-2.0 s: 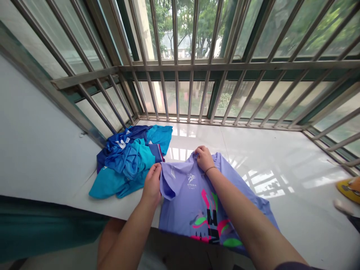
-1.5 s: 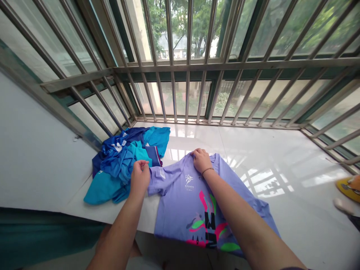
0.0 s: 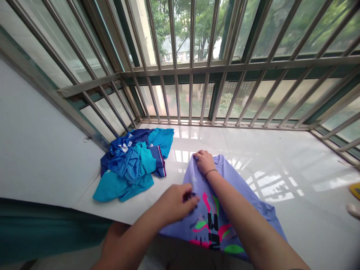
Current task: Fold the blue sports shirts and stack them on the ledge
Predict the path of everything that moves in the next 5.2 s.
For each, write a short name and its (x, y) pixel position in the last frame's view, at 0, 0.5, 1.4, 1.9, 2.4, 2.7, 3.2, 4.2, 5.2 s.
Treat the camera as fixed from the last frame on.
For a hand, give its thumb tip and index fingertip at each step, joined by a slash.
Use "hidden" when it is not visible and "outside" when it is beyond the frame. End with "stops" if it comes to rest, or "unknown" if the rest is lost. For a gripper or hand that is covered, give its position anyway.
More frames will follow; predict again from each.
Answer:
lavender printed T-shirt: (211, 204) (208, 207) (216, 206) (216, 204) (214, 211) (214, 211) (212, 212) (211, 206) (210, 201)
left hand: (196, 200)/(193, 202) (175, 210)/(183, 199) (175, 203)/(176, 195) (173, 204)/(174, 198) (170, 210)/(176, 209) (176, 213)/(175, 215) (174, 210)/(174, 214) (177, 174)/(177, 177) (187, 180)/(184, 174)
right hand: (198, 158)/(192, 157) (198, 157)/(194, 156) (209, 232)/(207, 219) (205, 208)/(200, 206) (219, 206)/(213, 204) (220, 206)/(215, 202) (192, 167)/(195, 164) (220, 154)/(223, 153) (206, 184)/(207, 179)

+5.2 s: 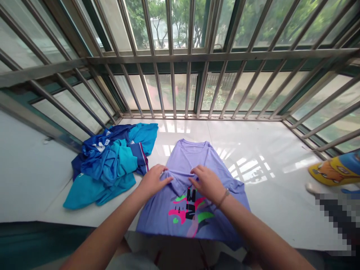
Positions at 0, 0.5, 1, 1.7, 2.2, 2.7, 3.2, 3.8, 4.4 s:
lavender printed T-shirt: (192, 194) (199, 194) (198, 193) (198, 194) (200, 193) (200, 193) (200, 192) (192, 192) (193, 202)
left hand: (170, 175)/(168, 170) (157, 179)/(159, 180) (151, 175)/(153, 172) (152, 171)/(154, 171) (153, 176)/(158, 171) (152, 171)/(156, 170) (150, 176)/(157, 172) (180, 144)/(177, 144) (169, 169)/(169, 168)
right hand: (189, 178)/(190, 173) (177, 187)/(178, 184) (172, 189)/(173, 185) (172, 189)/(172, 188) (180, 186)/(177, 176) (183, 182)/(179, 179) (182, 183)/(181, 180) (208, 149)/(212, 148) (219, 176)/(217, 173)

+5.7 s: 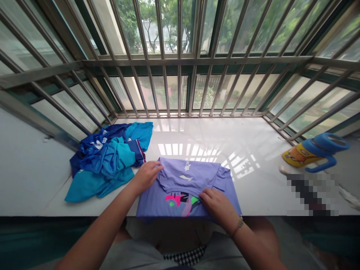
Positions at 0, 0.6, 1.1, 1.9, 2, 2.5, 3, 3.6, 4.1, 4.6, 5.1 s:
lavender printed T-shirt: (188, 189) (188, 190) (190, 190) (192, 180) (192, 182) (191, 190) (192, 191) stops
left hand: (156, 173)/(164, 169) (165, 190)/(166, 191) (165, 165)/(166, 162) (167, 142)/(167, 141) (165, 145)/(166, 143) (160, 190)/(162, 189) (148, 175)/(146, 174) (154, 178)/(149, 182) (155, 180)/(151, 181) (159, 175)/(154, 180) (155, 177)/(151, 177)
right hand: (203, 201)/(200, 198) (210, 197)/(204, 195) (220, 165)/(221, 164) (216, 143)/(217, 142) (219, 146)/(218, 145) (230, 194)/(221, 191) (225, 196)/(221, 187) (233, 190)/(227, 187) (231, 195)/(225, 192) (233, 193)/(227, 190) (235, 184)/(237, 183)

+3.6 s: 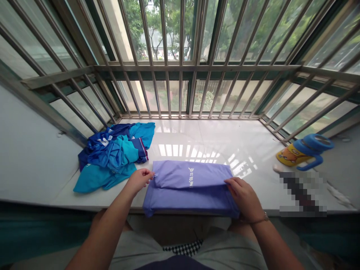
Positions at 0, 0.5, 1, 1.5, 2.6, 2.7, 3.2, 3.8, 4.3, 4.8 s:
lavender printed T-shirt: (191, 187) (191, 188) (191, 188) (191, 188) (193, 186) (194, 182) (194, 177) (196, 180) stops
left hand: (156, 173)/(151, 177) (156, 175)/(152, 176) (160, 170)/(156, 175) (157, 173)/(153, 173) (163, 166)/(161, 163) (164, 158)/(162, 157) (154, 182)/(162, 178) (159, 193)/(163, 188) (174, 176)/(173, 166) (170, 174)/(168, 164)
right hand: (228, 185)/(223, 183) (227, 190)/(221, 188) (229, 188)/(223, 185) (230, 181)/(233, 180) (217, 165)/(216, 165) (217, 158)/(216, 158) (233, 181)/(225, 177) (241, 179)/(235, 175) (216, 167)/(220, 160) (224, 178)/(232, 181)

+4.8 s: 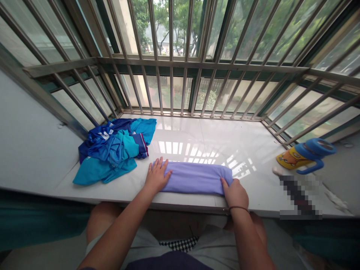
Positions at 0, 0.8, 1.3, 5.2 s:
lavender printed T-shirt: (194, 178) (176, 177) (172, 174) (246, 159)
left hand: (169, 171)/(168, 160) (145, 172)/(149, 170) (149, 173)/(150, 172) (150, 175)/(150, 181)
right hand: (223, 177)/(231, 181) (191, 163)/(193, 159) (161, 189)/(160, 190) (246, 169)/(255, 162)

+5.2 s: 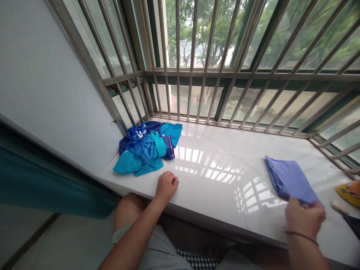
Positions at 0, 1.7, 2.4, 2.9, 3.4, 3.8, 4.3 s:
royal blue sports shirt: (139, 141) (142, 145) (200, 180) (200, 180) (200, 180) (202, 181) (199, 179)
left hand: (175, 177)/(175, 183) (148, 132)/(151, 137) outside/(268, 261) unknown
right hand: (290, 193)/(305, 188) (242, 204)/(240, 199) (243, 203)/(240, 200) (242, 203)/(240, 199) (242, 203)/(240, 199) (251, 204)/(247, 198) (204, 196)/(207, 185)

